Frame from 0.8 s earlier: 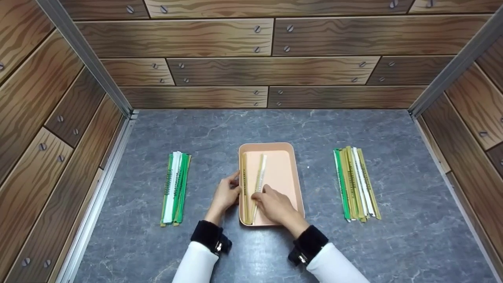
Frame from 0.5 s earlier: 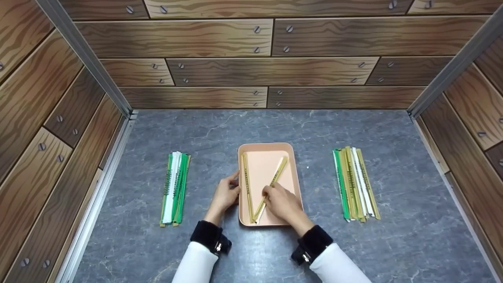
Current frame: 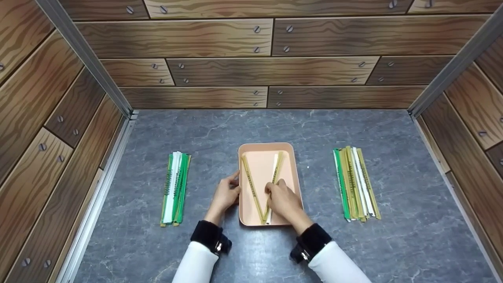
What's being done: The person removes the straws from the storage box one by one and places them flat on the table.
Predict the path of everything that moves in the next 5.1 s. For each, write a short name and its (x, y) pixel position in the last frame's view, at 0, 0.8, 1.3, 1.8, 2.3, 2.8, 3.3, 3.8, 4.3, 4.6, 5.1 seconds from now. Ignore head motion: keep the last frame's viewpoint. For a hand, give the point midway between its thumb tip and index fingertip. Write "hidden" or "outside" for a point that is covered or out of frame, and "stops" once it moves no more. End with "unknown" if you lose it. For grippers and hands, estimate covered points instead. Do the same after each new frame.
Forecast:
white paper-wrapped straw: (273, 189) (278, 188) (288, 180) (340, 180) (362, 181) stops
gold paper-wrapped straw: (273, 187) (273, 186) (273, 186) (273, 186) (273, 186) (273, 186) (273, 186) (272, 186) (273, 185) (274, 185) (282, 174)
right hand: (276, 197) (288, 194) (296, 185) (348, 185) (369, 192) (358, 181) (299, 185) (276, 195) (279, 196) (281, 195) (293, 185)

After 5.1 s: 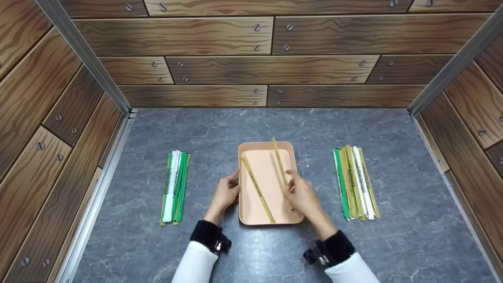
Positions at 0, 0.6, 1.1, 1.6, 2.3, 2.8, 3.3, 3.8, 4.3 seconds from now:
gold paper-wrapped straw: (282, 173) (344, 171) (362, 178) (357, 181) hidden hidden hidden hidden hidden
gold paper-wrapped straw: (258, 189) (258, 189) (258, 189) (258, 189) (258, 189) (260, 188) (268, 186) (311, 172) (356, 176)
right hand: (293, 184) (349, 179) (368, 186) (352, 180) (271, 197) (271, 197) (280, 192) (320, 182) (361, 182)

